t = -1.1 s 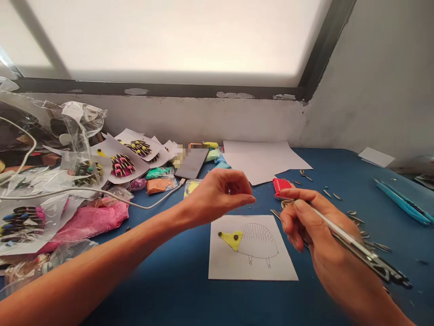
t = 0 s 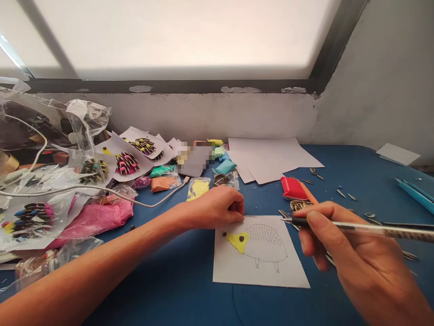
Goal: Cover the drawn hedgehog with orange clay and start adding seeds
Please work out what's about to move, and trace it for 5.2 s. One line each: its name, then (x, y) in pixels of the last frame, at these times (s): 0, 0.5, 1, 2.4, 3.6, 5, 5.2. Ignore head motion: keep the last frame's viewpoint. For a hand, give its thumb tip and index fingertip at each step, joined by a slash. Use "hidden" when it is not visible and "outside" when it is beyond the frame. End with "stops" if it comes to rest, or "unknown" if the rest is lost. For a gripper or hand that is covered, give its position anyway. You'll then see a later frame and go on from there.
black and clear pen: (359, 228) (332, 242) (324, 249) (310, 251) (316, 252) (323, 250) (321, 251)
left hand: (238, 219)/(238, 220) (242, 218)/(241, 221) (246, 217)/(253, 223) stops
right hand: (307, 212)/(297, 227) (277, 230)/(281, 250) (273, 236)/(277, 256) (265, 240)/(269, 254) (271, 239)/(271, 251) (276, 239)/(278, 251) (274, 241)/(276, 251)

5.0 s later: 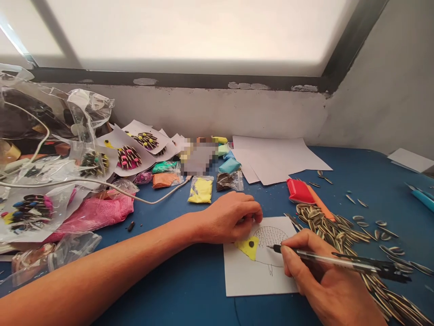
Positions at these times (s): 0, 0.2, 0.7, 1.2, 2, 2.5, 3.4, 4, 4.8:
black and clear pen: (336, 261) (334, 261) (333, 263) (333, 263) (337, 264) (347, 262) (340, 263) (346, 259) (355, 255)
right hand: (284, 245)/(285, 257) (281, 246)/(282, 258) (281, 247)/(282, 257) (279, 249)/(282, 261) (284, 247)/(285, 258) (291, 245)/(292, 262) (287, 247)/(289, 262) (290, 243)/(294, 263) (297, 238)/(303, 262)

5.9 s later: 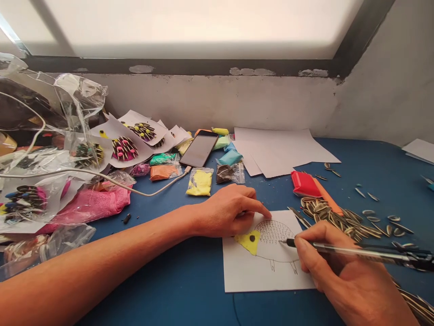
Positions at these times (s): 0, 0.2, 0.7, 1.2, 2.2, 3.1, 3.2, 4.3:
black and clear pen: (356, 253) (356, 253) (362, 255) (367, 257) (373, 259) (388, 262) (391, 265) (384, 268)
right hand: (295, 239)/(300, 255) (296, 241)/(300, 255) (302, 241)/(305, 259) (301, 243)/(305, 258) (306, 240)/(310, 257) (314, 244)/(319, 262) (315, 244)/(319, 263) (310, 248)/(314, 261)

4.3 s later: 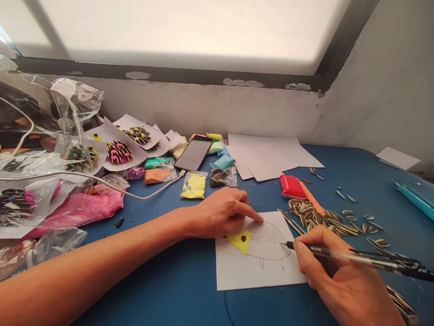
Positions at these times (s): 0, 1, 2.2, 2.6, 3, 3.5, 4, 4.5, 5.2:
black and clear pen: (355, 259) (353, 260) (355, 260) (358, 262) (358, 262) (365, 263) (363, 261) (360, 263) (370, 273)
right hand: (295, 244)/(299, 257) (292, 243)/(297, 258) (297, 244)/(301, 257) (296, 245)/(299, 259) (298, 245)/(303, 261) (308, 246)/(311, 263) (302, 245)/(307, 259) (299, 244)/(303, 257) (304, 249)/(306, 265)

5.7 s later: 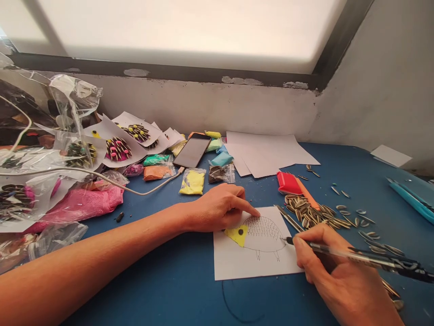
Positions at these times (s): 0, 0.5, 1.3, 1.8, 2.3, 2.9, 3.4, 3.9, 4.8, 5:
black and clear pen: (355, 256) (355, 257) (354, 258) (355, 260) (356, 259) (356, 260) (346, 255) (319, 252) (308, 252) (308, 254)
right hand: (297, 239)/(299, 252) (296, 240)/(300, 255) (297, 242)/(300, 258) (296, 241)/(300, 257) (301, 241)/(304, 256) (302, 243)/(306, 261) (297, 237)/(298, 250) (266, 235)/(266, 249) (259, 238)/(260, 248) (260, 238)/(261, 249)

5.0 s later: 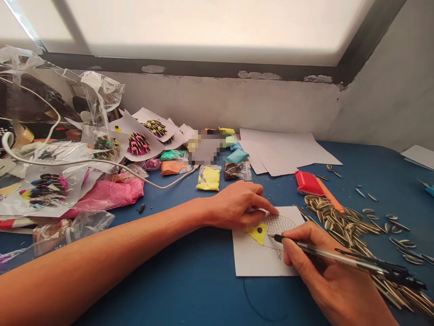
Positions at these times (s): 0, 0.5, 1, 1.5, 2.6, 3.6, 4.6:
black and clear pen: (342, 259) (355, 259) (346, 257) (348, 258) (354, 261) (359, 261) (373, 258)
right hand: (285, 239)/(286, 250) (295, 239)/(296, 252) (289, 240)/(288, 247) (291, 238)/(291, 253) (292, 240)/(294, 251) (296, 241)/(295, 250) (306, 240)/(307, 254)

